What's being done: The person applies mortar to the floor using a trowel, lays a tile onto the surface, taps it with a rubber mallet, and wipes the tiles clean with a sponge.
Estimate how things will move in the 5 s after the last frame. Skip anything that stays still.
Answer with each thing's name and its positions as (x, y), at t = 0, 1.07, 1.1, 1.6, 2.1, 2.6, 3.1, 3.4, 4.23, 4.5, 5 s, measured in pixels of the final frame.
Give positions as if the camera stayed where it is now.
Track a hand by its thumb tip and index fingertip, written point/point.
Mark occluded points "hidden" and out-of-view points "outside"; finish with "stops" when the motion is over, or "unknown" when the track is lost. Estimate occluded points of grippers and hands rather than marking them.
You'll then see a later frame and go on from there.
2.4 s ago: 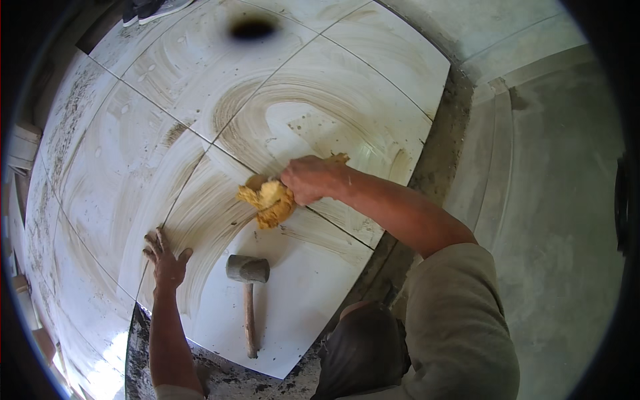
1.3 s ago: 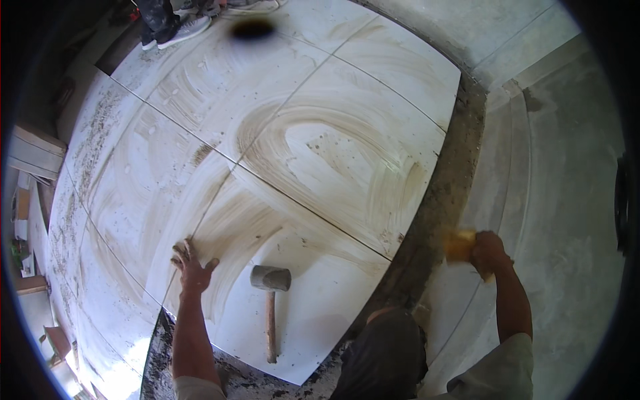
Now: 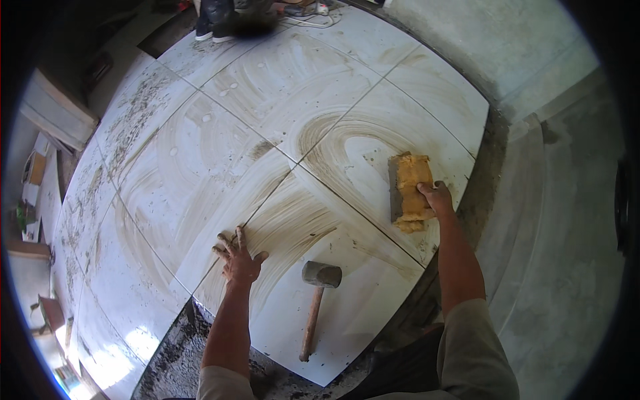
rubber mallet with wooden handle: (318, 293) (325, 278) (329, 274) (365, 254) (381, 251) (384, 294) (307, 233) (377, 281) (291, 262) (273, 235) (321, 269)
left hand: (267, 257)/(239, 228) (285, 270)/(275, 217) stops
right hand: (421, 185)/(429, 184) (300, 305)/(301, 309) (303, 303)/(305, 308) (325, 280)/(319, 275) (343, 289)/(329, 288) (351, 324)/(335, 319) (292, 273)/(301, 277) (325, 310)/(321, 302) (280, 294)/(287, 287) (276, 283)/(283, 282) (290, 294)/(295, 292)

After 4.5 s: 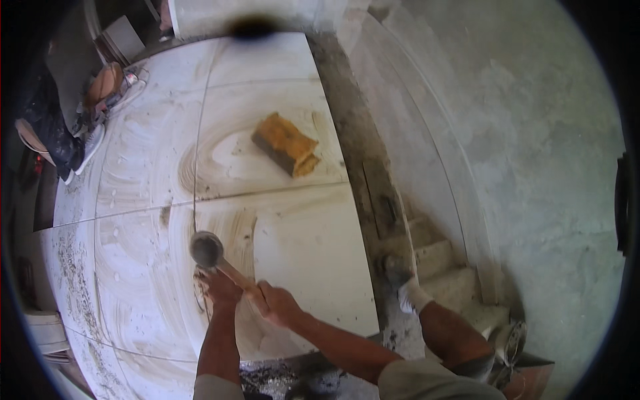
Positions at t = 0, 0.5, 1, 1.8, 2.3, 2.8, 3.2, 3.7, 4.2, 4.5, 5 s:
rubber mallet with wooden handle: (221, 264) (269, 251) (277, 241) (296, 276) (280, 308) (353, 236) (268, 260) (317, 263) (287, 249) (322, 264) (346, 250)
left hand: (245, 287)/(212, 265) (256, 282)/(214, 257) (256, 280)/(212, 256) (251, 287)/(213, 255) (245, 287)/(210, 255) (244, 288)/(210, 257) (243, 286)/(208, 258) (240, 288)/(205, 257) (239, 291)/(204, 259) (238, 286)/(206, 255) (278, 282)/(243, 245)
right hand: (255, 294)/(260, 289) (264, 288)/(267, 285) (292, 278)/(296, 289) (310, 309)/(316, 315) (302, 329)/(312, 334) (319, 293)/(312, 294) (284, 293)/(291, 298) (326, 296)/(326, 308) (305, 289)/(311, 296) (330, 299)/(330, 309) (335, 285)/(335, 291)

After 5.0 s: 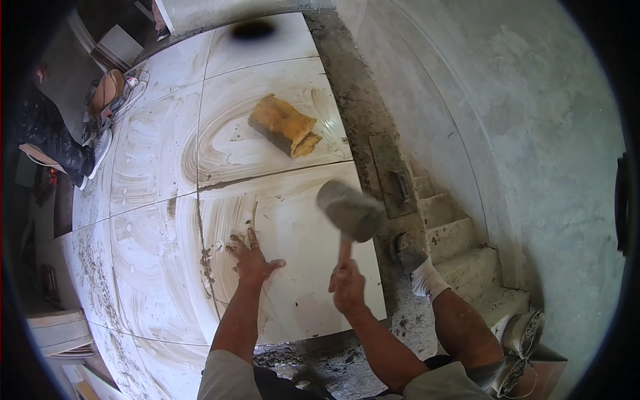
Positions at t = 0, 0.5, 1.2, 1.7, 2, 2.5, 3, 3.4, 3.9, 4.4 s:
rubber mallet with wooden handle: (348, 232) (317, 234) (309, 233) (284, 222) (296, 241) (307, 250) stops
right hand: (334, 270)/(336, 275) (323, 275)/(328, 280) (316, 274)/(322, 281) (295, 268)/(305, 273) (302, 276)/(301, 293) (383, 326)/(391, 326) (399, 336)/(400, 337) (395, 331)/(399, 334) (387, 332)/(390, 335) (333, 302)/(346, 296)

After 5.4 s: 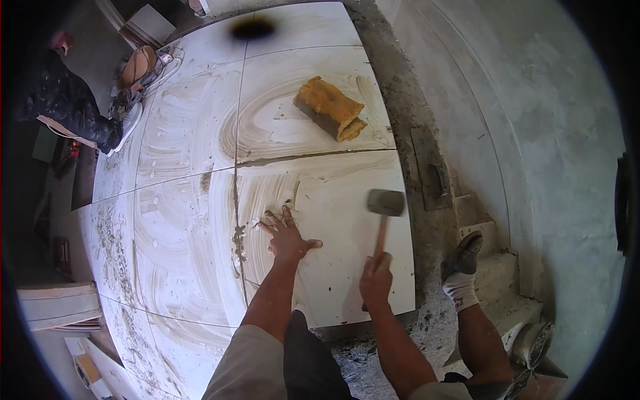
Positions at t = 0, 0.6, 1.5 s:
rubber mallet with wooden handle: (383, 222) (382, 226) (386, 361)
right hand: (365, 257)/(376, 255) (360, 260)/(368, 261) (408, 371)/(416, 366)

